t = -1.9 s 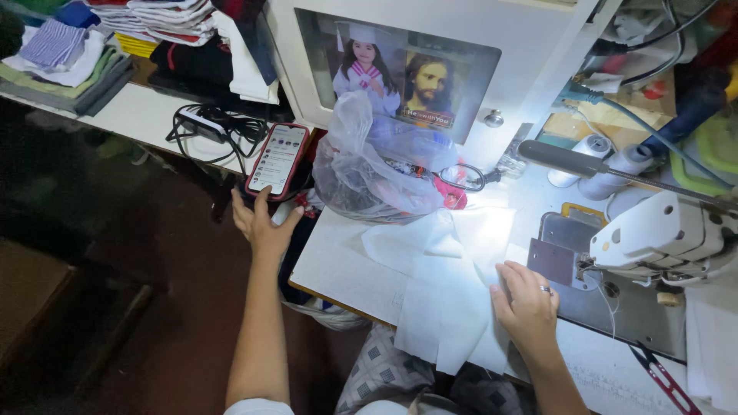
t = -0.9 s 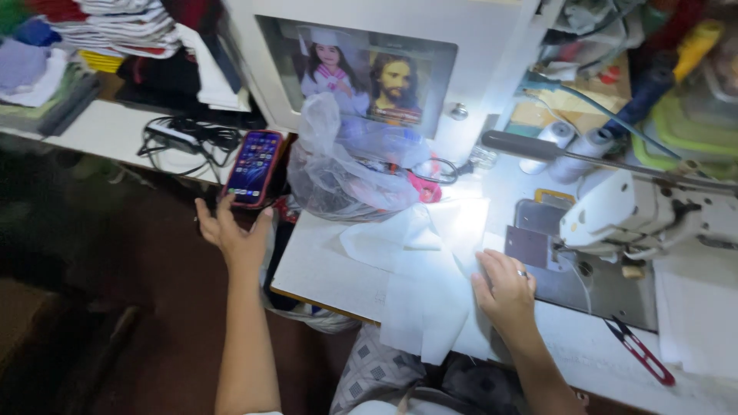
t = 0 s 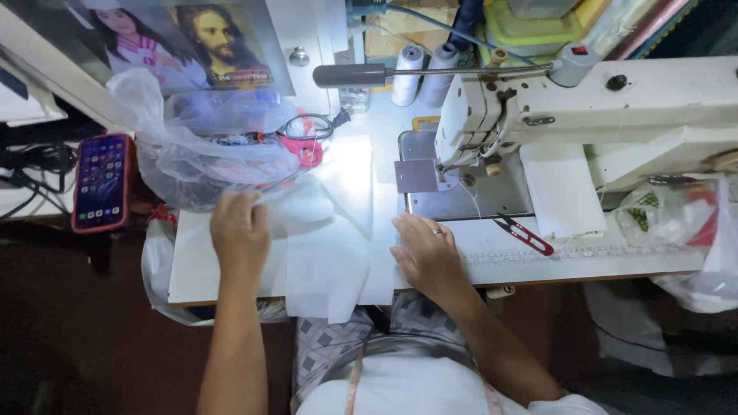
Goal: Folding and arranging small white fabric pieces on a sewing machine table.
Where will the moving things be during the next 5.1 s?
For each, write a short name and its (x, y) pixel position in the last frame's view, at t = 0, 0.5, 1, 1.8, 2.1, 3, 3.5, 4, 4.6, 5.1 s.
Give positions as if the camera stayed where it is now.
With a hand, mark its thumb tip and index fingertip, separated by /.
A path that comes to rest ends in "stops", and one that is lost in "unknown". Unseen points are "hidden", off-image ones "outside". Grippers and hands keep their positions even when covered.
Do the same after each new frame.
white fabric piece: (355, 184) (355, 184) (366, 180) (368, 156) (368, 156) (407, 235) (407, 237) (399, 231) (397, 220) (396, 219)
white fabric piece: (294, 205) (269, 229) (233, 234) (276, 202) (300, 166) (340, 146) (367, 123) stops
left hand: (257, 204)/(259, 198) (234, 236)/(229, 214) (314, 244)/(313, 229) (244, 207)/(240, 181) (275, 152)/(279, 129) (393, 115)/(392, 118) (417, 203)/(423, 183) (423, 202)/(423, 176) (428, 189)/(431, 165) (425, 177)/(433, 154)
right hand: (392, 247)/(394, 220) (391, 231)/(390, 220) (387, 154)/(389, 155) (343, 244)/(349, 200) (358, 226)/(358, 192) (450, 259)/(445, 241) (459, 277)/(449, 257) (488, 306)/(486, 276) (437, 237)/(441, 210) (438, 227)/(443, 199)

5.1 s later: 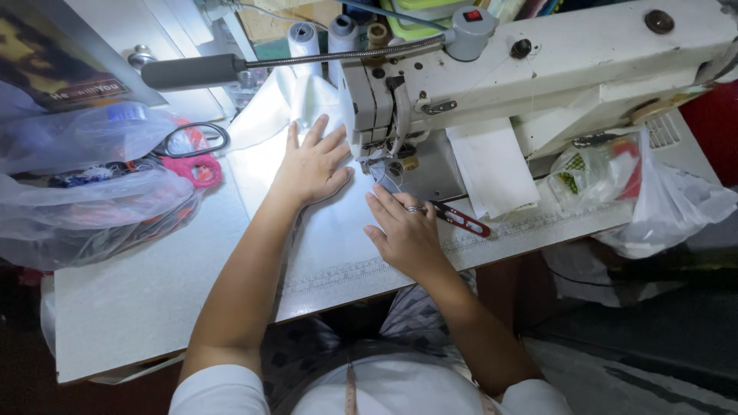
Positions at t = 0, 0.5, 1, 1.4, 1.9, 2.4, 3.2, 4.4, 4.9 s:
white fabric piece: (323, 225) (328, 218) (335, 219) (330, 212) (339, 211) (337, 205) (317, 200) (306, 186) (318, 159)
left hand: (350, 171)/(355, 143) (350, 169)/(358, 140) (354, 192)/(350, 157) (366, 198)/(353, 157) (368, 198)/(350, 164) (376, 200)/(359, 167) (369, 225)/(368, 185) (365, 226)/(366, 188) (352, 199)/(355, 163)
right hand: (366, 228)/(368, 196) (368, 227)/(369, 195) (401, 223)/(401, 199) outside/(730, 1) outside/(712, 12) outside (432, 239)/(423, 220) (388, 252)/(386, 225) (379, 231)/(375, 199)

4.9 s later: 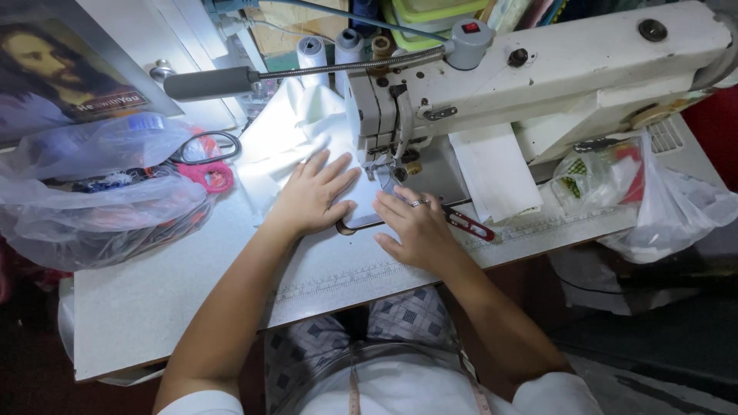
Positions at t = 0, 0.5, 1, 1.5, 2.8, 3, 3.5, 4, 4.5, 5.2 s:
white fabric strip: hidden (279, 138) (276, 168) (290, 240) (372, 252) (374, 250) (377, 250) (372, 237) (356, 224) (355, 226)
white fabric piece: (317, 167) (330, 139) (314, 149) (314, 149) (314, 149) (314, 149) (314, 149) (314, 149) (314, 149) (269, 152)
white fabric piece: (288, 115) (288, 115) (288, 115) (288, 115) (288, 115) (288, 115) (288, 115) (288, 115) (286, 120) (214, 236)
left hand: (353, 206)/(356, 171) (345, 183)/(350, 150) (302, 210)/(288, 185) (325, 307)/(309, 281) (378, 246)/(371, 206) (379, 244)/(370, 206) (376, 237)/(367, 199) (371, 210)/(361, 176) (315, 145)/(278, 115) (160, 252)/(168, 242)
right hand: (379, 237)/(375, 205) (368, 217)/(372, 184) (370, 218)/(376, 189) (379, 226)/(381, 209) (387, 224)/(382, 198) (387, 220)/(383, 197) (384, 213)/(378, 189) (381, 194)/(377, 172) (389, 241)/(383, 223) (386, 245)/(383, 226)

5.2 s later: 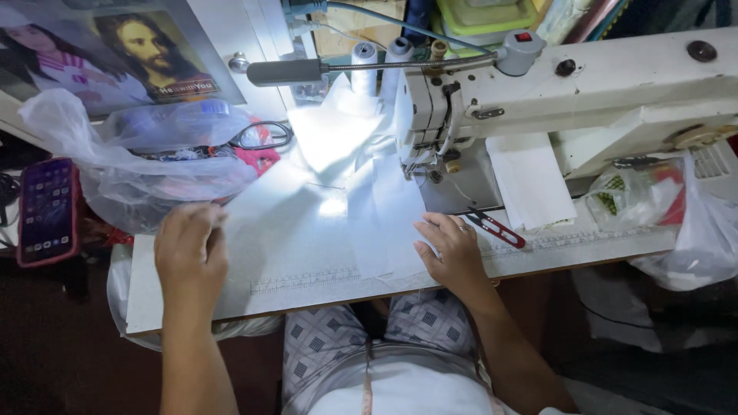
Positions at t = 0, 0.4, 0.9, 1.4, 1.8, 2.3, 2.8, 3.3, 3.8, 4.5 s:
white fabric strip: (386, 221) (386, 221) (386, 221) (386, 221) (386, 221) (411, 283) (412, 274) (413, 278) (413, 278) (403, 262)
white fabric piece: (334, 133) (323, 162) (354, 156) (356, 155) (346, 166) stops
white fabric piece: (263, 213) (203, 248) (206, 272) stops
left hand: (215, 222)/(224, 214) (159, 293)/(164, 270) (345, 108)/(346, 82) (342, 97)/(344, 98) (352, 182)/(335, 187) (403, 256)/(399, 253) (409, 242)/(404, 223) (416, 246)/(411, 236) (412, 259)/(415, 249) (416, 284)/(429, 267)
right hand: (416, 243)/(415, 225) (418, 242)/(416, 225) (414, 245)/(414, 227) (413, 244)/(413, 225) (425, 243)/(430, 214) (423, 313)/(419, 298) (438, 302)/(434, 313) (432, 323)/(431, 318) (435, 340)/(434, 344) (438, 349)/(432, 343)

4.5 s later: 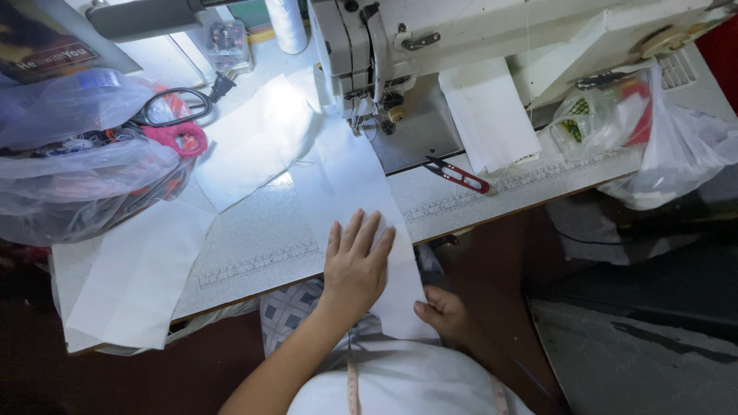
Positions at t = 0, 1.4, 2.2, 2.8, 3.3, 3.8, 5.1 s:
white fabric strip: (369, 225) (346, 180) (352, 222) (350, 223) (351, 220) (354, 220) (349, 201)
left hand: (381, 249)/(392, 230) (365, 222)/(374, 203) (358, 188)/(362, 170) (355, 185)/(356, 156) (357, 171)/(355, 155) (354, 175)/(352, 154) (339, 133)/(342, 115)
right hand: (416, 306)/(410, 301) (365, 192)/(359, 174) (386, 214)/(388, 193) (380, 204)/(376, 179) (384, 201)/(376, 172) (386, 195)/(377, 165) (376, 157)/(368, 136)

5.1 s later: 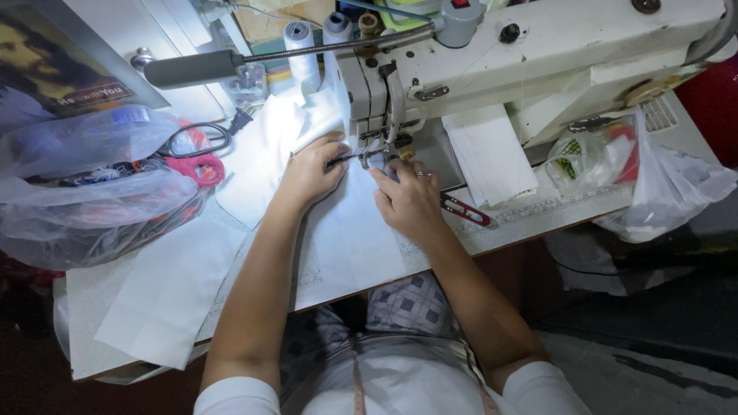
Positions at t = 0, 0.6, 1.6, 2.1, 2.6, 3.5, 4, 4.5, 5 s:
white fabric strip: (352, 231) (357, 242) (357, 238) (356, 223) (352, 200) (336, 159) (337, 135) (336, 115) (336, 107)
left hand: (344, 167)/(347, 149) (374, 237)/(365, 195) (376, 233)/(365, 190) (371, 216)/(360, 175) (360, 193)/(349, 150) (366, 198)/(355, 162) (355, 169)/(349, 141) (359, 156)/(350, 121) (353, 155)/(343, 136)
right hand: (379, 190)/(372, 170) (404, 269)/(394, 254) (401, 276)/(393, 264) (394, 261)/(386, 249) (388, 235)/(379, 220) (384, 218)/(373, 197) (375, 196)/(369, 172) stops

